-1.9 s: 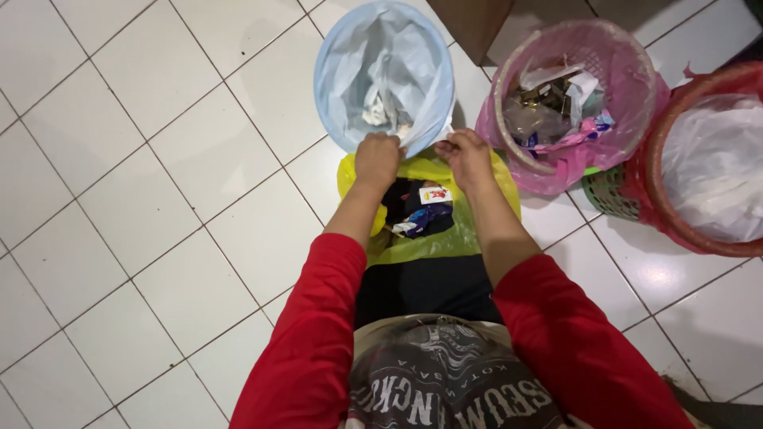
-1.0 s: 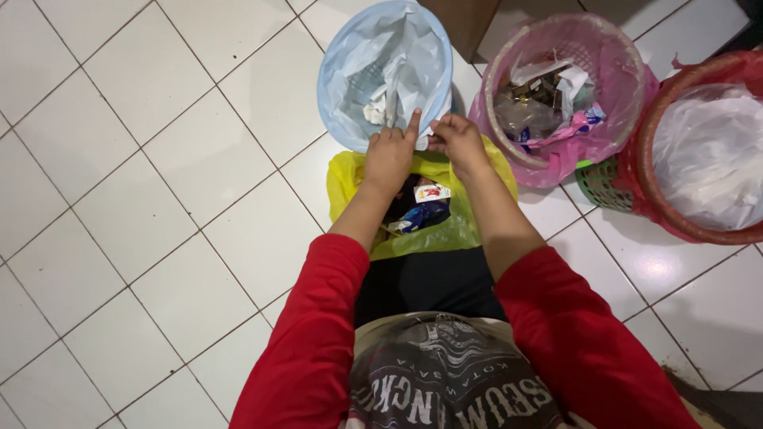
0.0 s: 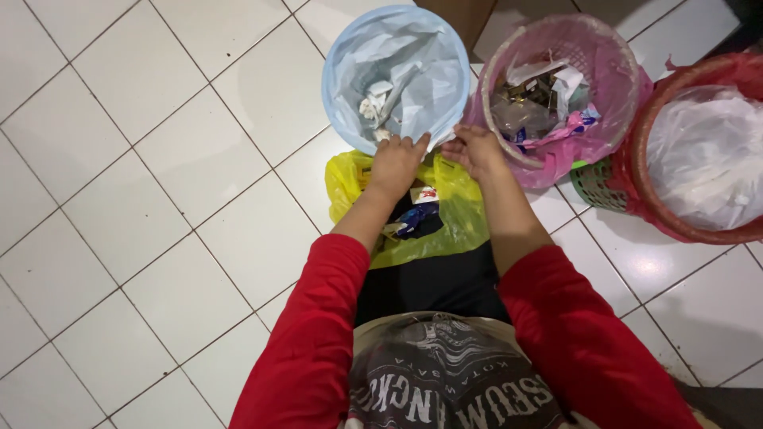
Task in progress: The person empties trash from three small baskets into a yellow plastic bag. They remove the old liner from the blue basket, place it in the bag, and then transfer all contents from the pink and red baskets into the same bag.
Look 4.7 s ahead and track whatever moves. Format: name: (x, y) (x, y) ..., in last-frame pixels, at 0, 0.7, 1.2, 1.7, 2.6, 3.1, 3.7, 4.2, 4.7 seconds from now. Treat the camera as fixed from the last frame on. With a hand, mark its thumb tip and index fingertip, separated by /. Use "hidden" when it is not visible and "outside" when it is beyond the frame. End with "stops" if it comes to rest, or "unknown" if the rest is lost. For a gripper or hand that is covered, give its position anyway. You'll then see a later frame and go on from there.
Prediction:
blue plastic basket: (396, 81) (368, 89) (378, 88) (408, 82) (424, 92) (405, 86) (424, 66) stops
white plastic bin liner: (397, 83) (372, 90) (378, 88) (408, 84) (423, 81) (446, 67) (440, 65) (429, 89) (433, 112)
left hand: (412, 156)/(426, 133) (414, 146)/(417, 139) (415, 141)/(411, 143) (422, 165)/(419, 137) (394, 151)/(392, 150) (364, 135)/(346, 137) (387, 79)/(390, 68) (347, 88)/(364, 68) (393, 98)/(414, 70)
right hand: (458, 127)/(452, 128) (418, 147)/(417, 146) (428, 141)/(432, 134) (432, 136)/(438, 131) (459, 107)/(459, 104) (410, 126)/(413, 114) (460, 105)/(485, 90) (481, 88)/(477, 75) (437, 132)/(447, 87)

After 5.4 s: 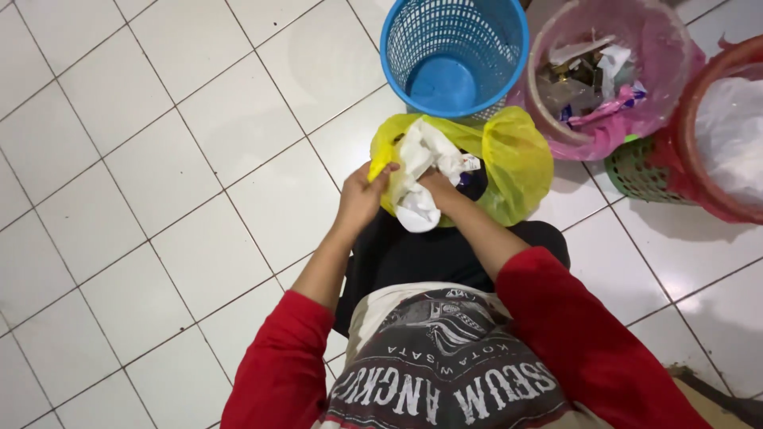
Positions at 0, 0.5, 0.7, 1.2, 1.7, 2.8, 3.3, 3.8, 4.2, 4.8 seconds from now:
white plastic bin liner: (422, 164) (472, 189) (501, 163) stops
yellow plastic bag: (463, 167) (477, 183) (474, 178) (483, 172) (474, 168) (461, 174) (447, 181) (427, 180) (434, 178) (438, 166)
basket with pink liner: (608, 74) (608, 74) (608, 74) (608, 74) (608, 74) (558, 114) (557, 121) stops
pink and blue tissue packet: (613, 105) (613, 105) (613, 105) (613, 105) (613, 105) (613, 105) (590, 151) (487, 166) (476, 162) (447, 191)
crumpled clear plastic wrapping: (568, 92) (568, 92) (568, 92) (568, 92) (568, 92) (568, 92) (568, 92) (568, 92) (568, 92) (528, 116)
left hand: (387, 171)/(394, 169) (446, 206)/(454, 186) (434, 198)/(447, 179) (401, 147)/(408, 143) (354, 122)/(365, 110) (451, 186)/(452, 156) (457, 251)/(450, 231) (405, 108)/(403, 102) (428, 132)/(435, 106) (422, 176)/(424, 164)
right hand: (403, 194)/(400, 171) (446, 202)/(439, 188) (495, 192)/(495, 173) (507, 176)/(525, 133) (524, 172)/(543, 120) (508, 185)/(512, 176) (586, 153)/(579, 140) (453, 176)/(461, 162) (414, 183)/(414, 155) (519, 140)/(519, 98)

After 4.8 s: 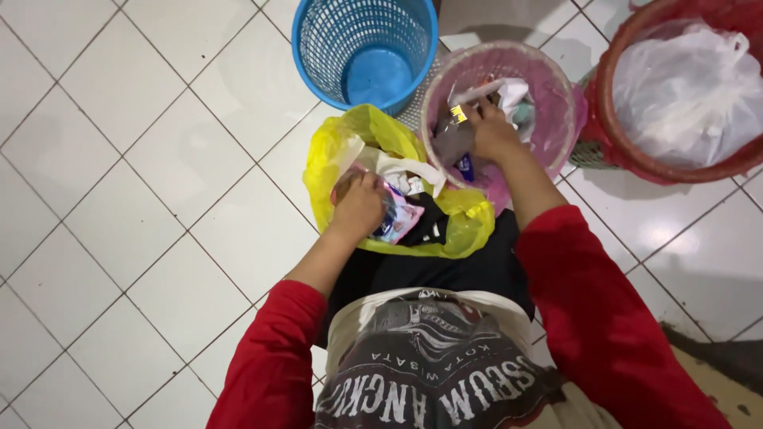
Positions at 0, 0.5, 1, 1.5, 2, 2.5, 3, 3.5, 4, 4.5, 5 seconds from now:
yellow plastic bag: (391, 188) (385, 198) (378, 196) (389, 194) (374, 209) (381, 202) (386, 193) (381, 191) (379, 194) (377, 200) (366, 198)
pink and blue tissue packet: (398, 214) (374, 223) (374, 223) (374, 223) (374, 223) hidden hidden hidden hidden hidden hidden
crumpled clear plastic wrapping: (460, 129) (453, 129) (471, 134) (490, 119) (319, 223) (302, 205) (326, 193) (335, 177) (331, 173) (350, 194) (350, 194)
blue and clear plastic wrapper: (465, 167) (465, 167) (465, 167) (465, 167) (465, 167) (465, 167) (465, 167) (465, 167) (450, 147) (472, 122) (358, 209)
left hand: (380, 199)/(380, 186) (381, 183)/(379, 173) (347, 169)/(338, 170) (321, 183)/(327, 159) (307, 181)/(317, 143) (341, 199)/(336, 171) (391, 213)/(387, 203) (399, 198)/(394, 190) (393, 194)/(389, 178) (368, 151)/(366, 152) (334, 134)/(334, 134)
right hand: (471, 145)/(461, 105) (465, 142)/(454, 131) (501, 128)/(487, 100) (509, 114)/(503, 76) (372, 190)/(349, 158) (356, 204)/(346, 151) (440, 230)/(441, 204) (499, 153)/(488, 142) (468, 156)/(462, 147) (504, 137)/(502, 117) (392, 202)/(382, 184)

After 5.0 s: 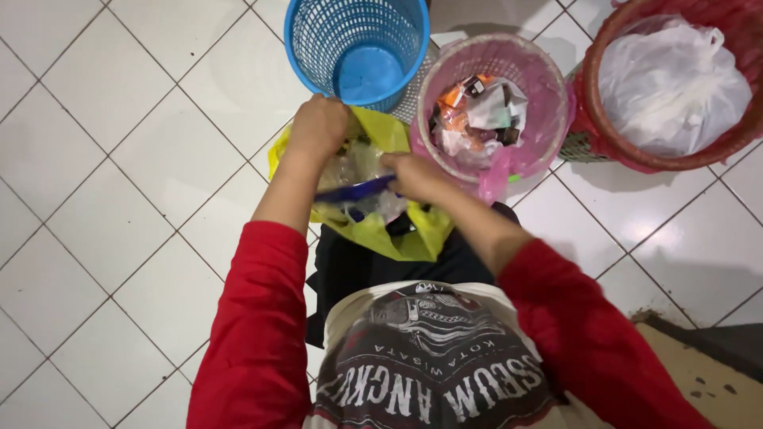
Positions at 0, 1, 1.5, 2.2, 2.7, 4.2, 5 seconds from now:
yellow plastic bag: (367, 184) (358, 198) (363, 186) (362, 165) (363, 165) (367, 168) (379, 158)
blue and clear plastic wrapper: (360, 191) (350, 209) (361, 206) (358, 191) (370, 182) (377, 161) (377, 161)
bunch of grey, green and brown wrappers: (497, 112) (503, 130) (501, 128) (399, 127) hidden hidden hidden
clear wrapper with dark scraps: hidden hidden hidden hidden (487, 123) (497, 128) (507, 73)
left hand: (337, 118)/(337, 118) (385, 232)/(388, 214) (387, 213)/(396, 201) (294, 174)/(304, 153) (367, 188)/(366, 160) (303, 188)/(308, 197) (321, 136)/(327, 121)
right hand: (392, 187)/(383, 170) (469, 146)/(487, 107) (491, 126)/(494, 105) (398, 127)/(392, 108) (393, 117)/(393, 113) (487, 104)/(492, 96) (498, 71)/(505, 56)

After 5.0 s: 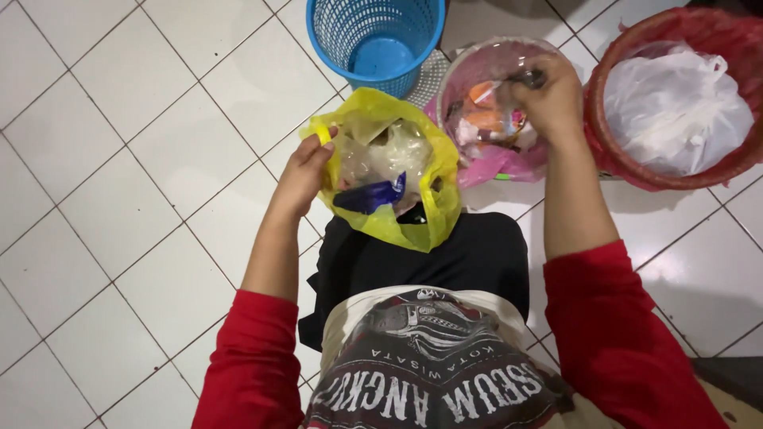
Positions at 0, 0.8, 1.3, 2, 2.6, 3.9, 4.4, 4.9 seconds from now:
yellow plastic bag: (386, 169) (394, 172) (385, 176) (380, 172) (366, 182) (391, 161) (381, 155) (383, 156)
blue and clear plastic wrapper: (376, 191) (376, 191) (376, 191) (376, 191) (380, 196) (396, 187) stops
clear wrapper with dark scraps: (520, 91) (362, 203) hidden hidden hidden hidden hidden hidden
bunch of clear plastic and tissue scraps: hidden (477, 139) hidden hidden (474, 142) (498, 110) (386, 129) (374, 138)
left hand: (329, 145)/(336, 131) (335, 171)/(341, 151) (330, 174)/(333, 155) (345, 172)/(324, 163) (363, 218)/(364, 214) (342, 169)/(339, 160) (364, 173)/(359, 136) (346, 179)/(342, 143)
right hand: (510, 87)/(518, 73) (367, 210)/(359, 199) (460, 146)/(462, 146) (452, 154)/(447, 144) (471, 162)/(474, 134) (514, 129)/(511, 112) (359, 163)/(351, 154) (382, 159)/(372, 138)

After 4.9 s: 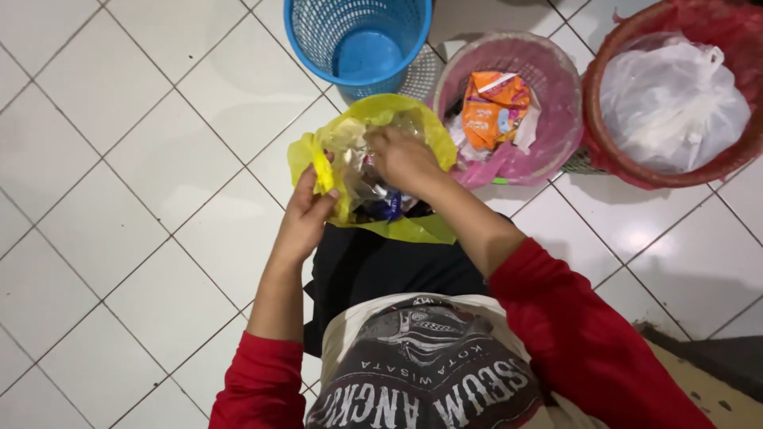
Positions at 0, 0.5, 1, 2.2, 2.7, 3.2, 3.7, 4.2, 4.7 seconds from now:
yellow plastic bag: (374, 169) (380, 171) (373, 171) (376, 165) (383, 157) (385, 164) (373, 170) (373, 165) (380, 176)
bunch of clear plastic and tissue scraps: (364, 155) (361, 128) (361, 128) (361, 128) (361, 128) (361, 128) (361, 128) (361, 128) hidden
orange wrapper with white paper: (496, 110) (490, 107) (476, 117) (527, 82) (388, 150) (366, 169) stops
crumpled white paper with dark wrapper: (463, 138) (463, 138) (463, 138) (463, 138) (463, 138) (463, 138) (486, 139) (486, 138) (456, 137)
left hand: (336, 195)/(331, 158) (334, 204)/(329, 166) (334, 207)/(332, 169) (343, 176)/(339, 138) (354, 180)/(349, 140) (341, 195)/(338, 158) (333, 214)/(333, 178) (332, 203)/(334, 164) (335, 191)/(330, 154)
right hand: (374, 169)/(363, 148) (491, 106)/(527, 70) (463, 158)/(475, 107) (527, 88)/(528, 59) (340, 163)/(343, 143) (459, 112)/(467, 88) (464, 172)/(456, 151) (487, 152)/(483, 138) (468, 152)/(459, 115)

